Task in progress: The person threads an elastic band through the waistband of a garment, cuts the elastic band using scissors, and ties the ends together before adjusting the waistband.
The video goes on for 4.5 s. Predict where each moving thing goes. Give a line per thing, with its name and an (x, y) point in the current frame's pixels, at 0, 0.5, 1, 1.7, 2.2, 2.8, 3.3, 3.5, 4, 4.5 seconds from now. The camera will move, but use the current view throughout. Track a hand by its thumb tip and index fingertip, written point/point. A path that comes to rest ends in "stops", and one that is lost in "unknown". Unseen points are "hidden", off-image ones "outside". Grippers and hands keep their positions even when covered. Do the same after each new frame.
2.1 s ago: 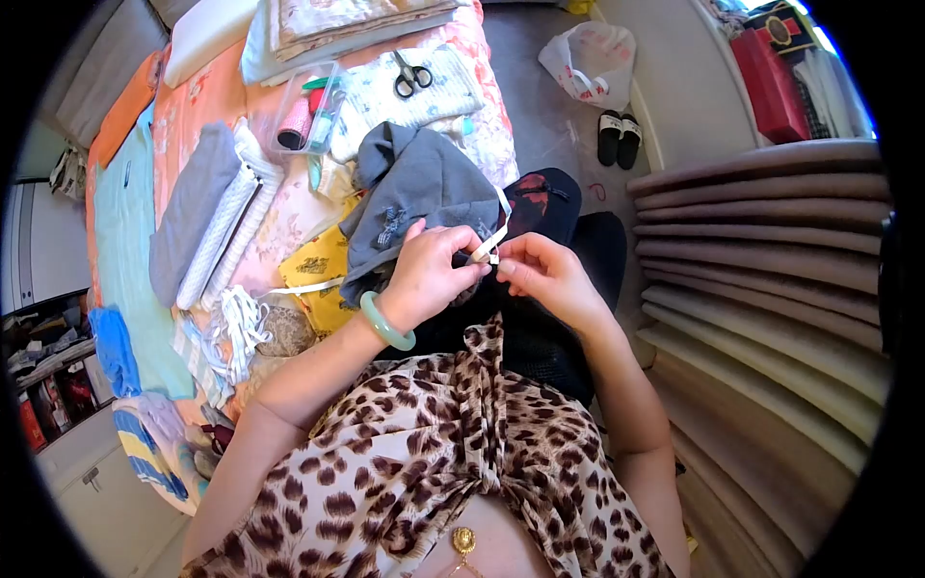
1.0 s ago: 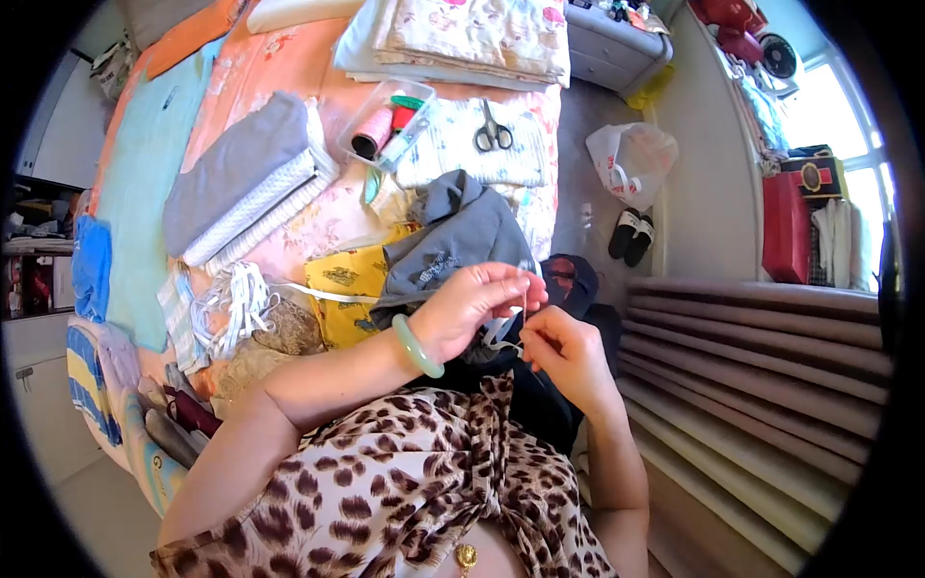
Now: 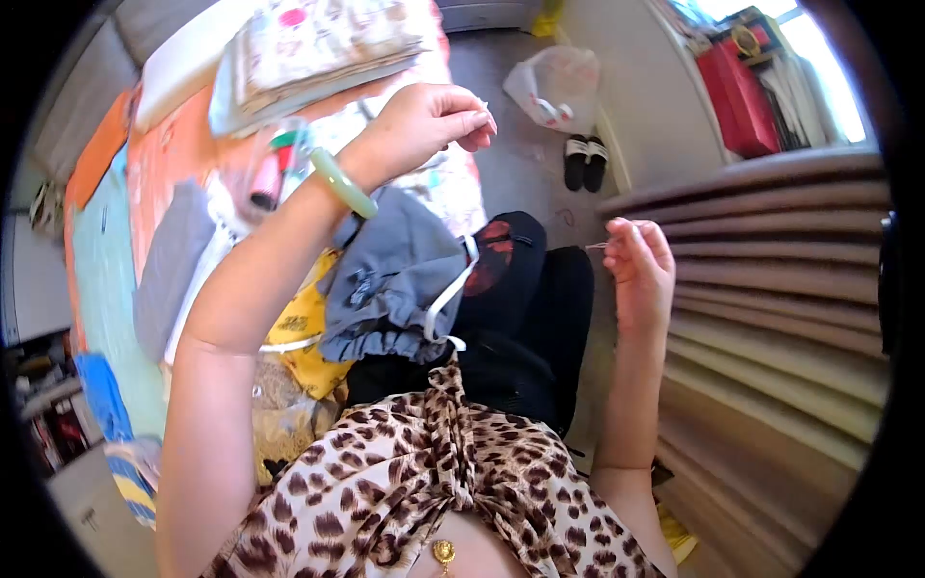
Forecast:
gray pants: (393, 277) (393, 277) (393, 277) (393, 277) (393, 277) (393, 277) (393, 277) (393, 277) (372, 252) (419, 265)
white elastic band: (452, 288) (452, 288) (452, 288) (452, 288) (452, 288) (452, 288) (452, 288) (452, 288) (415, 321) (502, 264)
small metal needle: (597, 246) (625, 278) (628, 267) (426, 218) (286, 156) (268, 187) hidden hidden hidden hidden
left hand: (487, 116)/(487, 134) (560, 84)/(546, 82) (616, 108)/(602, 108) (432, 232)/(436, 241) (263, 233)/(267, 232) (260, 188)/(258, 189) (269, 184)/(263, 192) (248, 188)/(243, 185) (370, 327)/(375, 308) (408, 277)/(417, 261)
right hand: (634, 227)/(630, 230) (650, 268)/(646, 270) (649, 258)/(647, 259) (440, 219)/(436, 222) (282, 138)/(288, 153) (271, 186)/(277, 190) (273, 182)/(281, 181) (294, 147)/(297, 137) (424, 340)/(391, 327) (517, 262)/(506, 246)

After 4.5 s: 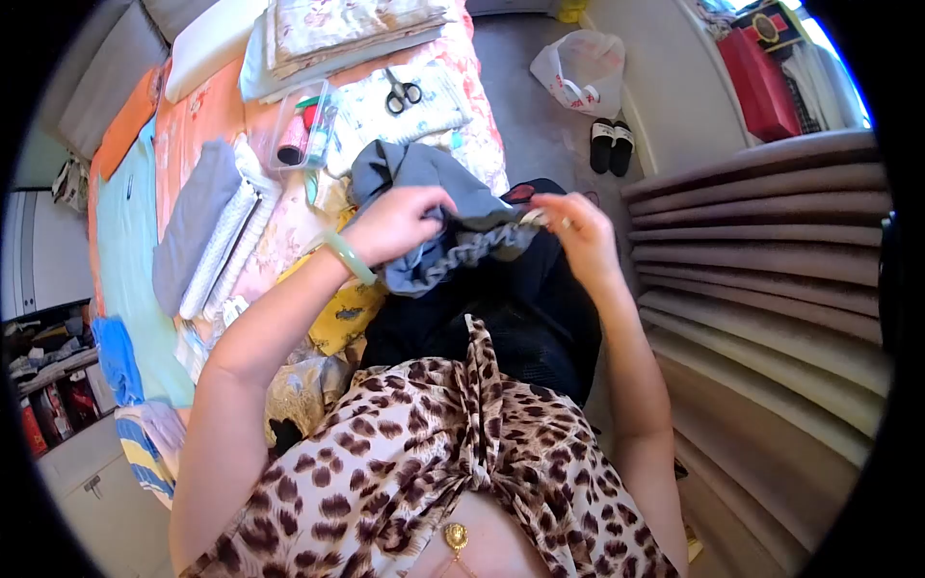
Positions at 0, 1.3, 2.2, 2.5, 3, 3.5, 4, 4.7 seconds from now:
gray pants: (448, 217) (438, 211) (412, 194) (405, 202) (439, 240) (440, 210) (455, 203) (475, 227)
white elastic band: (533, 218) (515, 197) (485, 219) (488, 178) (579, 178) (521, 235) (547, 219) (749, 269)
left hand: (436, 227)/(447, 211) (446, 237)/(455, 209) (458, 248)/(463, 231) (470, 249)/(485, 216) (371, 339)/(329, 311) (429, 282)/(432, 251) (465, 284)/(453, 264) (331, 258)/(316, 255)
right hand: (550, 216)/(539, 199) (508, 220)/(517, 218) (464, 243)/(449, 211) (466, 191)/(462, 182) (550, 183)/(554, 189) (494, 245)/(482, 227) (517, 222)/(511, 204) (675, 215)/(673, 185)

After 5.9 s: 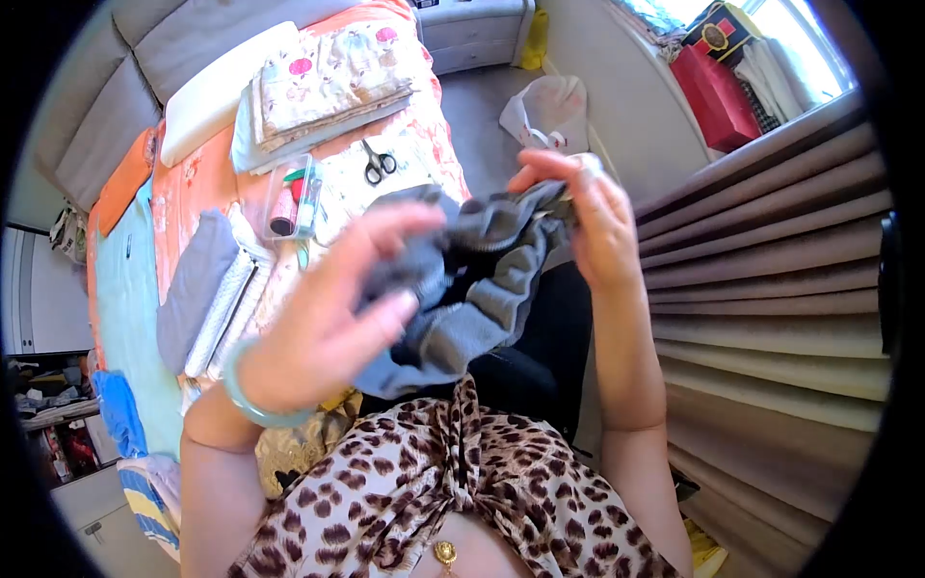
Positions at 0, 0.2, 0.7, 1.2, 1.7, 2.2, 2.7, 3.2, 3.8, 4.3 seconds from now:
gray pants: (462, 282) (431, 290) (439, 308) (440, 302) (433, 302) (438, 308) (441, 308) (445, 312) (441, 308) (438, 306)
white elastic band: (588, 166) (494, 254) (515, 246) (502, 244) (494, 242) (488, 253) (491, 248) (515, 252) (518, 255) (511, 261)
left hand: (400, 296)/(428, 220) (432, 359)/(453, 328) (501, 271)/(499, 263) (496, 257)/(494, 252) (488, 248)/(485, 243) (495, 237)/(492, 235) (492, 249)/(495, 227) (518, 247)/(534, 235) (494, 267)/(503, 249) (494, 264)/(500, 256)
right hand: (578, 167)/(523, 159) (488, 258)/(466, 267) (506, 254)/(488, 232) (499, 265)/(510, 256) (493, 259)/(502, 258) (492, 257)/(492, 255) (497, 258)/(498, 255) (503, 260)/(498, 263) (517, 254)/(499, 250) (505, 266)/(495, 258)

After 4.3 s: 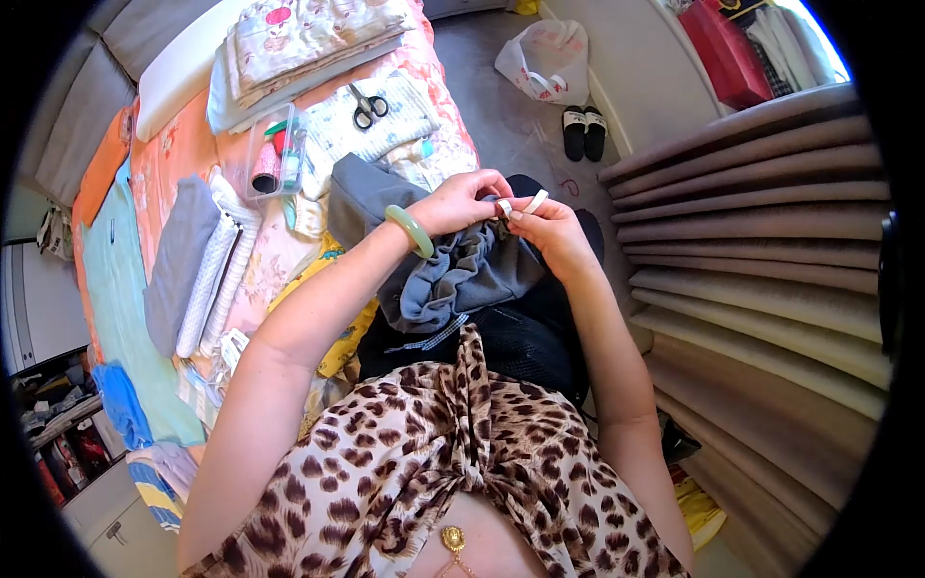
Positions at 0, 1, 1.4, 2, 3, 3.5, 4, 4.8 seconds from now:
white elastic band: (520, 207) (519, 187) (525, 192) (527, 194) (525, 197) (532, 182) (519, 190) (514, 206)
left hand: (501, 210)/(507, 201) (506, 190)/(501, 189) (512, 189)/(511, 193) (496, 180)/(492, 183) (535, 178)/(527, 170) (524, 205)/(522, 195) (512, 200)/(511, 193) (486, 182)/(480, 180)
right hand: (515, 211)/(503, 203) (512, 193)/(528, 186) (518, 201)/(530, 199) (540, 196)/(528, 202) (530, 185)/(523, 190) (540, 183)/(532, 174) (514, 199)/(508, 194) (518, 224)/(524, 222)

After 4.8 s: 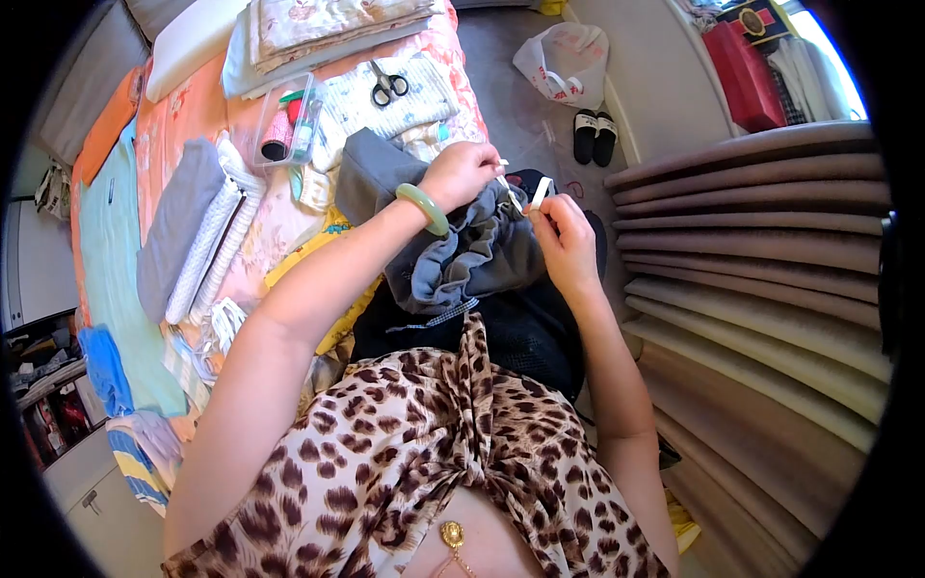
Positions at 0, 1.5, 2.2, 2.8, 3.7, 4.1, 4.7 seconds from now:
gray pants: (451, 243) (463, 238) (460, 237) (461, 238) (462, 247) (464, 243) (470, 241)
white elastic band: (528, 197) (533, 183) (541, 178) (532, 179) (552, 208) (538, 203) (524, 184)
left hand: (502, 171)/(496, 169) (554, 169)/(540, 159) (526, 182)/(525, 182) (524, 186)/(519, 185) (548, 196)/(544, 198) (535, 194)/(533, 198) (534, 151)/(535, 139)
right hand: (531, 214)/(537, 213) (536, 176)/(530, 186) (536, 177)/(542, 169) (528, 192)/(527, 181) (562, 204)/(561, 209) (539, 216)/(548, 200) (558, 216)/(559, 197)

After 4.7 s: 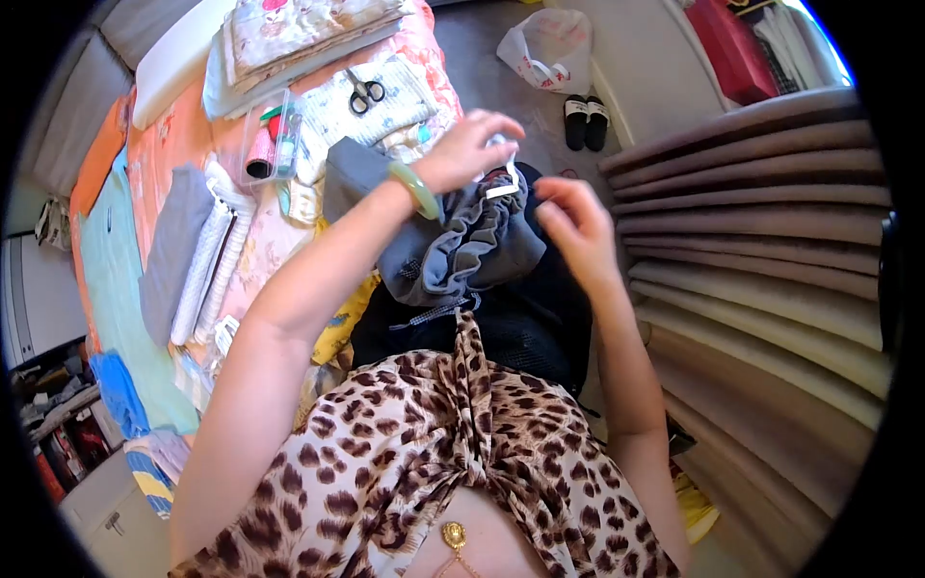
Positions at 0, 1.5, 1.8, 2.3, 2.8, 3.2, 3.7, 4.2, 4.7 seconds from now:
gray pants: (455, 243) (443, 218) (448, 217) (450, 221) (452, 220) (455, 200) (408, 148) (419, 216) (428, 232)
white elastic band: (504, 181) (489, 177) (489, 177) (510, 188) (511, 164) (504, 143) (512, 84) (486, 182) (502, 211)
left hand: (513, 146)/(513, 133) (385, 177)/(396, 164) (398, 187)/(407, 162) (404, 166)/(421, 162) (409, 222)/(427, 176) (360, 208)/(387, 190) (278, 141)/(313, 116) (355, 248)/(369, 238) (459, 217)/(462, 195)
right hand: (541, 211)/(541, 191) (514, 188)/(507, 174) (519, 173)/(503, 152) (522, 195)/(504, 175) (511, 224)/(494, 194) (538, 196)/(525, 181) (590, 167)/(582, 151) (528, 239)/(514, 219) (517, 201)/(495, 179)

